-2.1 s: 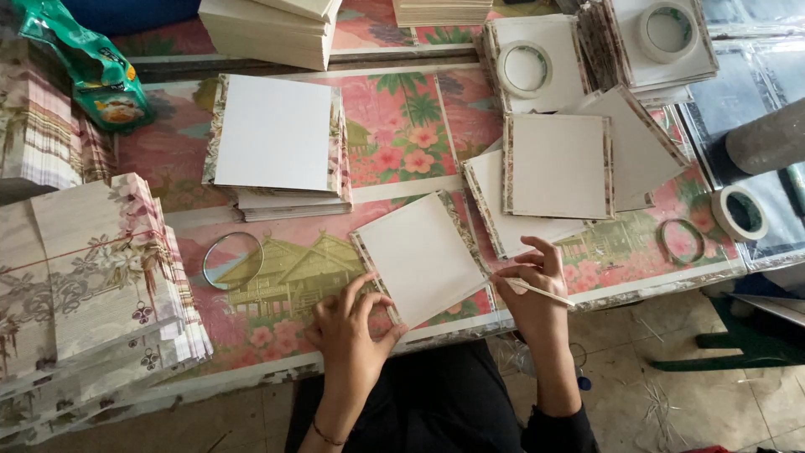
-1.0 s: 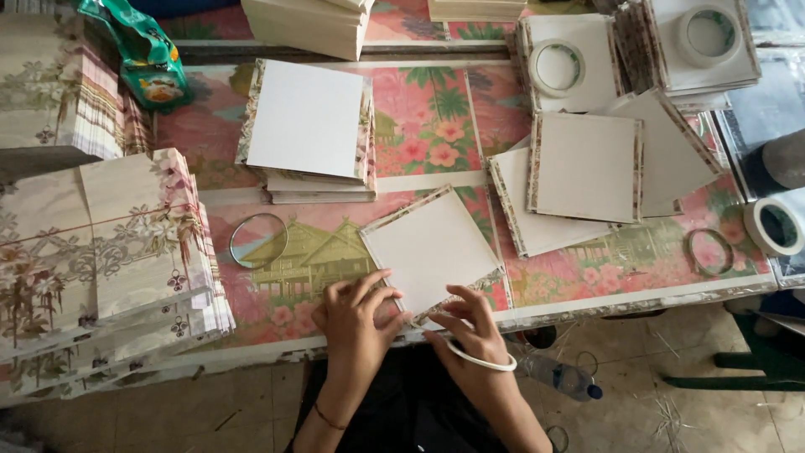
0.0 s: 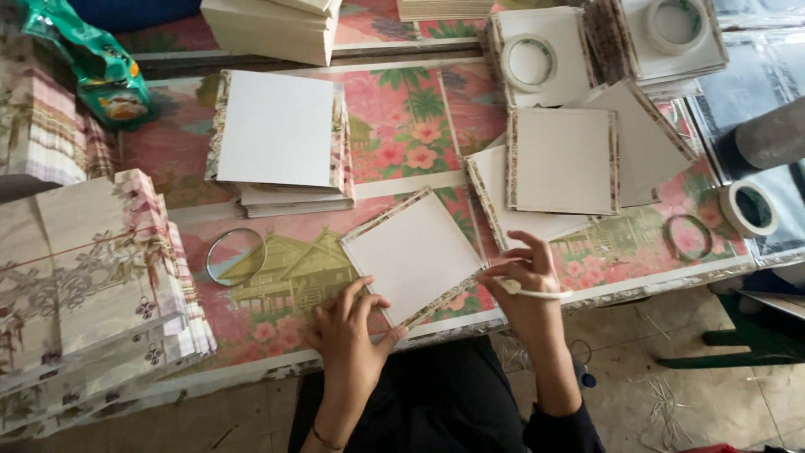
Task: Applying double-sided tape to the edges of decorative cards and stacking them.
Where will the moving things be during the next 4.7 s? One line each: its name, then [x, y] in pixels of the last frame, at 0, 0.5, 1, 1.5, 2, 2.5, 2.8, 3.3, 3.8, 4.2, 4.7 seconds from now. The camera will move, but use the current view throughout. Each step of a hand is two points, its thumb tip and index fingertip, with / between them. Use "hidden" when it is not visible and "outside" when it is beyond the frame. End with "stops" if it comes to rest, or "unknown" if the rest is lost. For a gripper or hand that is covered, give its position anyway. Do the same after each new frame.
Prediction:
white card with floral borders: [414, 259] [410, 259] [402, 260] [404, 257] [402, 257] [442, 313] [555, 192] [585, 152] stops
white card with floral borders: [274, 128] [274, 128] [274, 128] [274, 128] [274, 128] [274, 128] [274, 128] [331, 178] [415, 258] stops
thin white roll of double-sided tape: [536, 292] [528, 290] [508, 336] [519, 339] [553, 371] [545, 355] [642, 271] [599, 315] [504, 336] [447, 338] [441, 339]
left hand: [404, 334]/[388, 314] [401, 332]/[387, 316] [433, 305]/[427, 283] [459, 303]/[437, 277] [456, 302]/[434, 270] [479, 392]/[462, 318] [356, 228]/[327, 185] [344, 227]/[351, 208] [382, 295]/[389, 285] [370, 311]/[368, 303] [373, 320]/[369, 305]
right hand: [479, 280]/[488, 273] [488, 271]/[493, 272] [467, 309]/[467, 300] [479, 310]/[480, 304] [506, 326]/[508, 331] [492, 336]/[506, 312] [593, 240]/[629, 220] [557, 269]/[572, 252] [453, 305]/[452, 299] [393, 321]/[395, 319] [390, 314]/[392, 313]

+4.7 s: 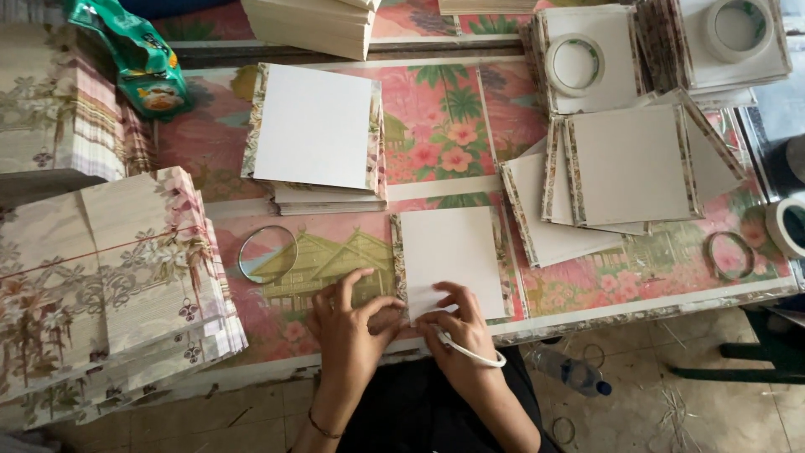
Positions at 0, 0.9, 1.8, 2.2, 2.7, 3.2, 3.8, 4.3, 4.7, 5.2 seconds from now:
white card with floral borders: [450, 266] [456, 263] [450, 259] [451, 259] [450, 260] [450, 257] [447, 288] [432, 254] stops
thin white roll of double-sided tape: [473, 351] [555, 344] [501, 370] [494, 346] [579, 309] [560, 308] [505, 366] [480, 370] [487, 343] [520, 312]
left hand: [402, 326]/[400, 311] [404, 320]/[397, 305] [422, 331]/[417, 308] [442, 332]/[419, 308] [428, 331]/[418, 316] [420, 322]/[414, 308] [444, 343]/[411, 289] [420, 317]/[410, 303] [411, 329]/[410, 302] [424, 327]/[410, 308]
right hand: [422, 322]/[424, 321] [508, 310]/[519, 309] [451, 336]/[453, 331] [447, 320]/[450, 319] [518, 290]/[527, 281] [517, 291]/[522, 286] [465, 372]/[466, 367] [431, 341]/[429, 314] [434, 316]/[441, 312] [459, 298]/[463, 288]

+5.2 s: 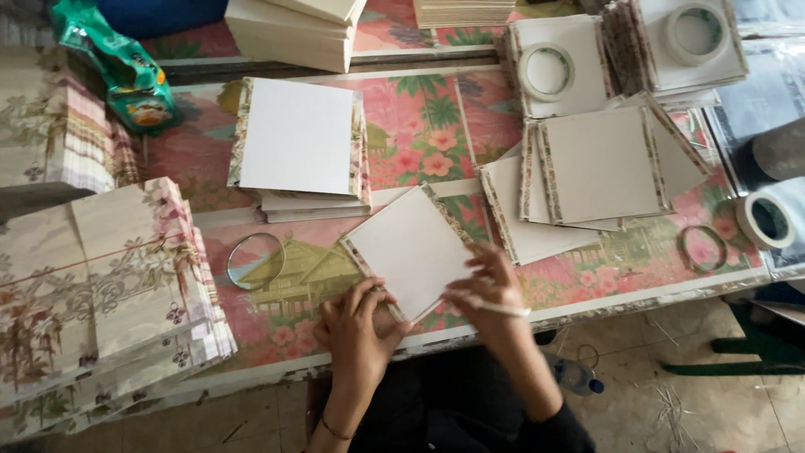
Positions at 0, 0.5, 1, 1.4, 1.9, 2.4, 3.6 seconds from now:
white card with floral borders: [410, 254] [411, 255] [416, 275] [417, 296] [401, 258] stops
thin white roll of double-sided tape: [501, 308] [529, 271] [507, 341] [481, 367] [454, 366] [462, 340] [519, 271]
left hand: [410, 327]/[396, 309] [410, 329]/[397, 311] [347, 299]/[339, 284] [400, 337]/[380, 306] [397, 323]/[379, 299] [393, 337]/[380, 302] [398, 335]/[379, 304]
right hand: [442, 297]/[446, 288] [485, 260]/[489, 258] [463, 334]/[468, 335] [439, 368]/[444, 369] [402, 348]/[401, 323] [411, 319]/[415, 317] [483, 261]/[483, 264]

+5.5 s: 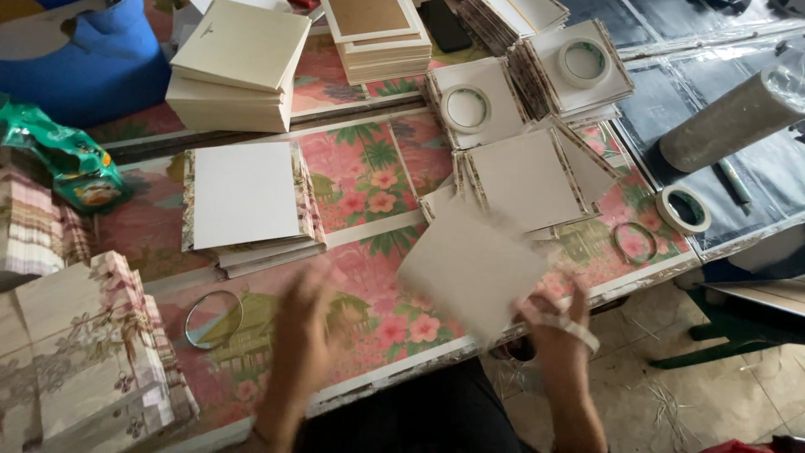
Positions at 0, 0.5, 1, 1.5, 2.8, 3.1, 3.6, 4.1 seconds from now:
white card with floral borders: [473, 271] [512, 195] stops
white card with floral borders: [247, 195] [286, 234] [372, 297] [376, 296] [378, 295] [373, 297] [377, 299] [395, 295]
thin white roll of double-sided tape: [566, 328] [558, 334] [446, 371] [398, 369] [400, 376] [474, 343] [483, 349] [423, 388]
left hand: [351, 312]/[339, 277] [293, 280]/[302, 250] [343, 354]/[343, 334] [334, 359]/[334, 343] [339, 363]/[335, 342] [337, 363]/[334, 343] [338, 361]/[333, 342] [369, 353]/[361, 337]
right hand: [539, 327]/[528, 303] [513, 295]/[537, 269] [392, 353]/[391, 351] [349, 360]/[349, 360] [349, 354]/[352, 347] [417, 334]/[424, 331] [437, 329]/[443, 328] [383, 374]/[384, 369]

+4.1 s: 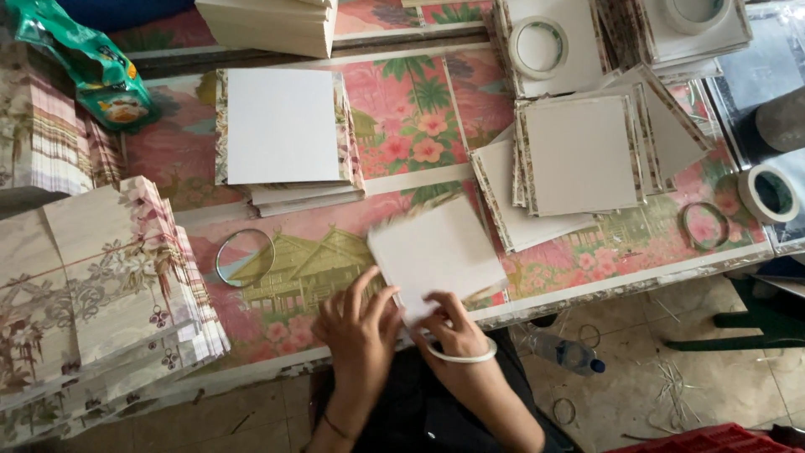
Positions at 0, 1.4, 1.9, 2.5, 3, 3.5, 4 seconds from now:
thin white roll of double-sided tape: [460, 354] [560, 314] [544, 329] [461, 355] [470, 336] [550, 313] [538, 317]
left hand: [406, 312]/[398, 294] [401, 316]/[393, 312] [398, 310]/[385, 300] [405, 319]/[401, 303] [406, 326]/[400, 310] [408, 328]/[396, 317] [402, 315]/[384, 296]
right hand: [419, 334]/[420, 330] [507, 293]/[514, 291] [499, 301]/[504, 300] [412, 332]/[413, 310] [423, 316]/[430, 319] [495, 299]/[502, 296] [501, 297]/[504, 296]

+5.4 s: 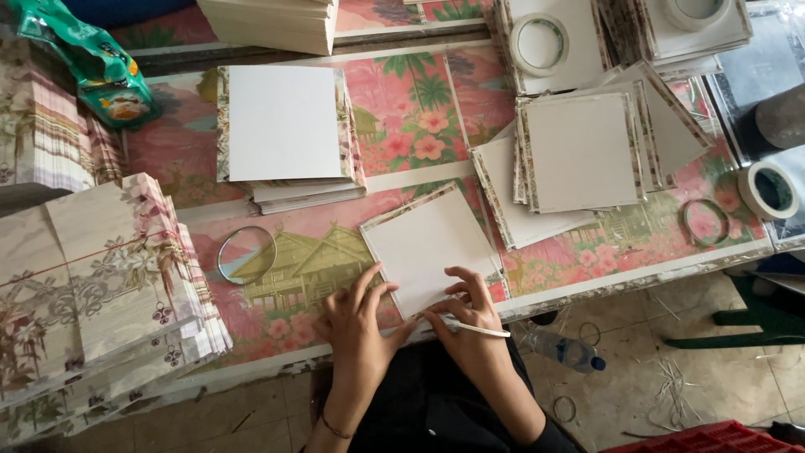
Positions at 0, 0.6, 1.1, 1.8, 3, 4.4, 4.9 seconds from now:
white card with floral borders: [433, 252] [430, 251] [417, 245] [416, 245] [588, 153] stops
white card with floral borders: [283, 123] [283, 123] [283, 123] [283, 123] [289, 130] [419, 273] [419, 273]
thin white roll of double-sided tape: [478, 328] [558, 288] [525, 312] [530, 341] [627, 289] [432, 348] [468, 361]
left hand: [414, 326]/[397, 291] [412, 324]/[397, 295] [384, 301]/[358, 262] [471, 296]/[462, 257] [321, 202]/[310, 153] [373, 326]/[368, 317] [378, 335]/[371, 321]
right hand: [428, 311]/[435, 310] [505, 275]/[511, 274] [479, 294]/[480, 291] [490, 309]/[493, 305] [591, 252]/[626, 234] [383, 339]/[383, 338] [420, 327]/[426, 309]

